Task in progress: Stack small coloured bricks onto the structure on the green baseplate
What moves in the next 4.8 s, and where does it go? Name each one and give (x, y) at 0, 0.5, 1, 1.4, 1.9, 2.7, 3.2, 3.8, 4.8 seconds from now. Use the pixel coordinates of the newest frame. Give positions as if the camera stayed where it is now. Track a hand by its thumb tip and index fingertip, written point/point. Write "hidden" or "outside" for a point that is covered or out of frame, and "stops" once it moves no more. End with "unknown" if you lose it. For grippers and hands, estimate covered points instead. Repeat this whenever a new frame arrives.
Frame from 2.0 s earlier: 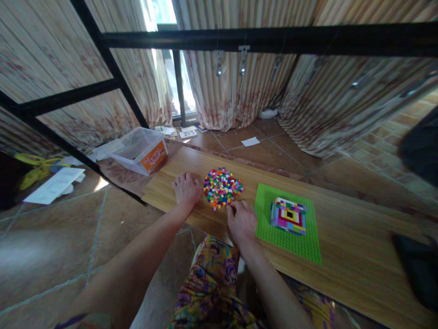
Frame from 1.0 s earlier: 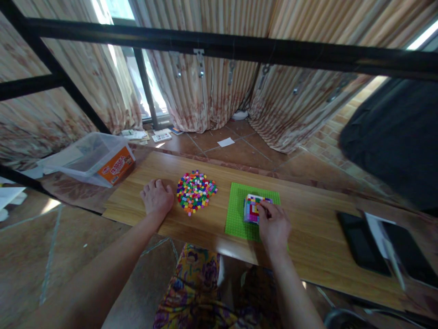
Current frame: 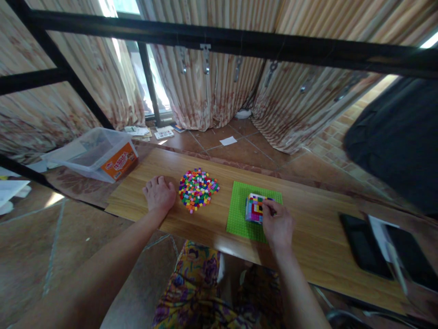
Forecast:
right hand: (265, 205)/(261, 204) (265, 205)/(258, 206) (274, 213)/(268, 209) (230, 227)/(224, 223) (188, 215)/(189, 215) (197, 211)/(196, 214) (198, 210)/(197, 211) (191, 210)/(193, 210) (277, 209)/(273, 208)

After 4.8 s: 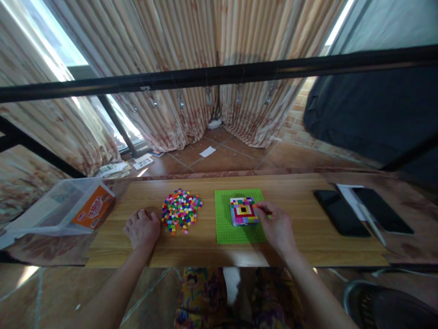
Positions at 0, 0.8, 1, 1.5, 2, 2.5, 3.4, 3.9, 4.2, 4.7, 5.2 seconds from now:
small green brick: (270, 216) (248, 202) (246, 201) (246, 201) hidden hidden hidden hidden hidden hidden hidden
small pink brick: (186, 231) (186, 231) (186, 231) (186, 231) (186, 231) (186, 231) (258, 206) (247, 203) (259, 202) (250, 200) (251, 201)
right hand: (256, 208)/(254, 207) (249, 204)/(249, 198) (247, 202)/(247, 197) (244, 201)/(245, 197) (264, 197)/(263, 196) (190, 239)/(191, 238) (258, 209)/(255, 209) (249, 204)/(248, 205) (257, 204)/(257, 203) (250, 200)/(250, 197) (250, 201)/(250, 198)

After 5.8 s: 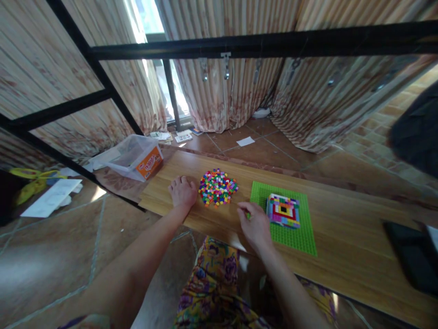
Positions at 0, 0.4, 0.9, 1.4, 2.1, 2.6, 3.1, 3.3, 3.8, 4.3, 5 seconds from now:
small orange brick: hidden (226, 202) (231, 201) (289, 207) (295, 207) (298, 206) (296, 201) (295, 200) hidden hidden hidden
right hand: (240, 209)/(236, 207) (228, 202)/(226, 202) (237, 206)/(230, 202) (292, 211)/(287, 209) (297, 208)/(296, 208) (299, 207)/(299, 205) (297, 202)/(295, 198) (295, 201)/(293, 199) (306, 204)/(301, 200) (225, 217)/(223, 215) (219, 205)/(216, 204)

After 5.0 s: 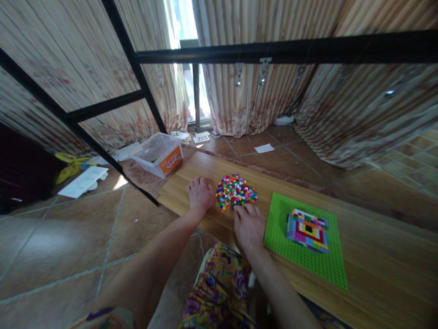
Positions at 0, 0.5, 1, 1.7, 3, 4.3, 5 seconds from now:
small blue brick: hidden hidden (328, 236) (325, 222) hidden (286, 228) (317, 225)
right hand: (236, 212)/(233, 210) (231, 209)/(226, 210) (330, 243)/(322, 237) (330, 227)/(323, 227) (356, 231)/(349, 232) (289, 232)/(281, 230) (320, 228)/(316, 227)

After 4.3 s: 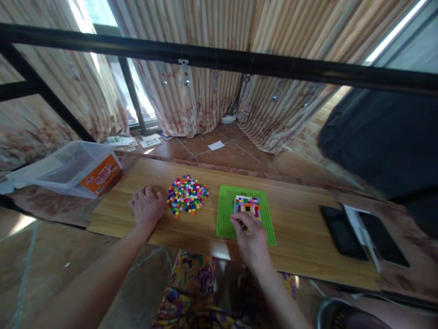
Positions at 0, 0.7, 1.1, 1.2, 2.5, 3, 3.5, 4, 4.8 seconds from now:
small blue brick: (231, 217) (255, 206) (256, 205) (254, 206) hidden hidden hidden hidden hidden
small light-coloured brick: hidden hidden hidden hidden (192, 213) (238, 217) (253, 206) (252, 205) hidden
right hand: (234, 219)/(229, 219) (256, 207)/(255, 208) (255, 206)/(258, 205) (255, 206)/(258, 205) (193, 213)/(191, 216) (239, 219)/(235, 218) (254, 204)/(252, 208) (253, 203)/(254, 199) (260, 196)/(254, 192)

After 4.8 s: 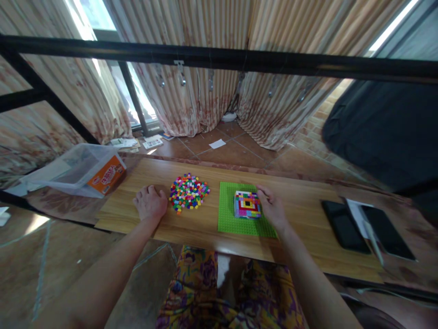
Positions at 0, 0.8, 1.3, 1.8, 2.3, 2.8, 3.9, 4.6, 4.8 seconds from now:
small red brick: hidden hidden (207, 204) (206, 205) (252, 205) (254, 206) hidden hidden hidden
right hand: (259, 192)/(254, 189) (205, 207)/(200, 205) (207, 204)/(204, 204) (208, 206)/(203, 209) (255, 206)/(252, 206) (255, 205)/(256, 202) (260, 213)/(261, 204) (203, 204)/(200, 206) (204, 208)/(201, 211)

